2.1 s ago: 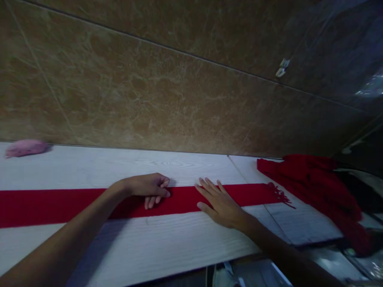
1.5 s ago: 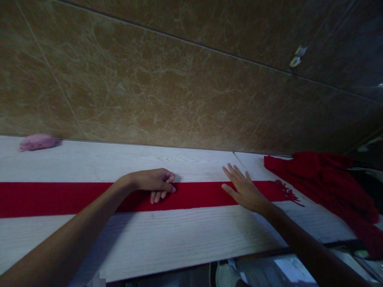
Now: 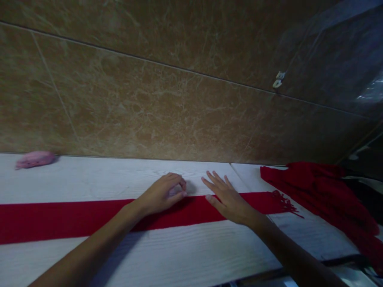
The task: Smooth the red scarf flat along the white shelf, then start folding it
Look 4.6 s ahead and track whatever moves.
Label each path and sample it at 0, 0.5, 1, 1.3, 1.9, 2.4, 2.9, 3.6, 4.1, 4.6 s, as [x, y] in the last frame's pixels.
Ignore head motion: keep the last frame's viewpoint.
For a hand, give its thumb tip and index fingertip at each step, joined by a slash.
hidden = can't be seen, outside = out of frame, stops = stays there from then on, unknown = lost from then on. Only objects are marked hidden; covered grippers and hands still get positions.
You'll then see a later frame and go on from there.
long red fringed scarf: [114, 215] [111, 215] [103, 215] [100, 216] [97, 216] [100, 215] [96, 215] [98, 215] [88, 215] [115, 215]
left hand: [186, 194]/[184, 191] [188, 197]/[192, 183] [187, 202]/[179, 204] [185, 202]/[178, 204] [186, 201]/[178, 203] [186, 200]/[178, 203] [186, 201]/[179, 203] [186, 200]/[178, 203] [174, 205]/[174, 204] [115, 236]/[133, 211]
right hand: [206, 196]/[202, 180] [199, 198]/[197, 192] [192, 197]/[202, 209] [191, 202]/[198, 214] [193, 203]/[199, 213] [193, 203]/[200, 213] [193, 203]/[199, 213] [193, 203]/[199, 213] [191, 202]/[198, 213] [155, 224]/[148, 207]

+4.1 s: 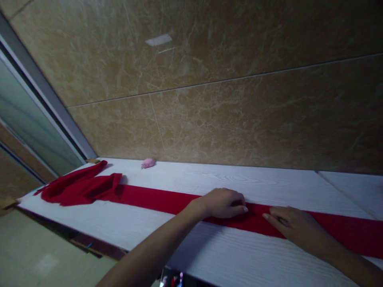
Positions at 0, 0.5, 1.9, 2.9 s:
long red fringed scarf: [180, 203] [197, 207] [189, 205] [173, 201]
left hand: [245, 211]/[244, 210] [200, 224]/[208, 207] [170, 200]/[175, 187] [136, 188]/[137, 189]
right hand: [264, 213]/[276, 228] [229, 224]/[219, 207] [230, 233]/[218, 209] unknown

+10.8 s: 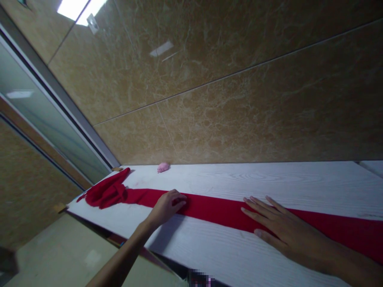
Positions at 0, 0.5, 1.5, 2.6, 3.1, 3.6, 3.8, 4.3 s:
long red fringed scarf: [194, 206] [195, 206] [192, 207] [189, 205] stops
left hand: [184, 202]/[187, 200] [181, 197]/[181, 200] [98, 250]/[96, 254] [128, 189]/[127, 196] [128, 190]/[125, 199] [124, 191]/[124, 193] [125, 192]/[125, 195] [127, 194]/[125, 198]
right hand: [253, 234]/[239, 210] [254, 235]/[239, 210] [252, 234]/[239, 211] [263, 237]/[248, 212] stops

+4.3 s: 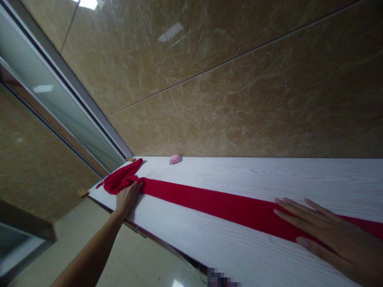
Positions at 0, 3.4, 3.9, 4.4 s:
long red fringed scarf: [202, 200] [247, 202] [237, 203] [223, 202]

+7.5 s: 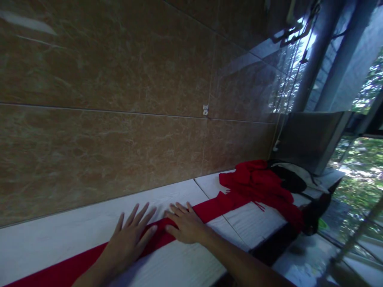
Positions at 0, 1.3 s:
long red fringed scarf: [78, 269] [112, 245]
left hand: [150, 230]/[153, 211] [156, 244]/[158, 223]

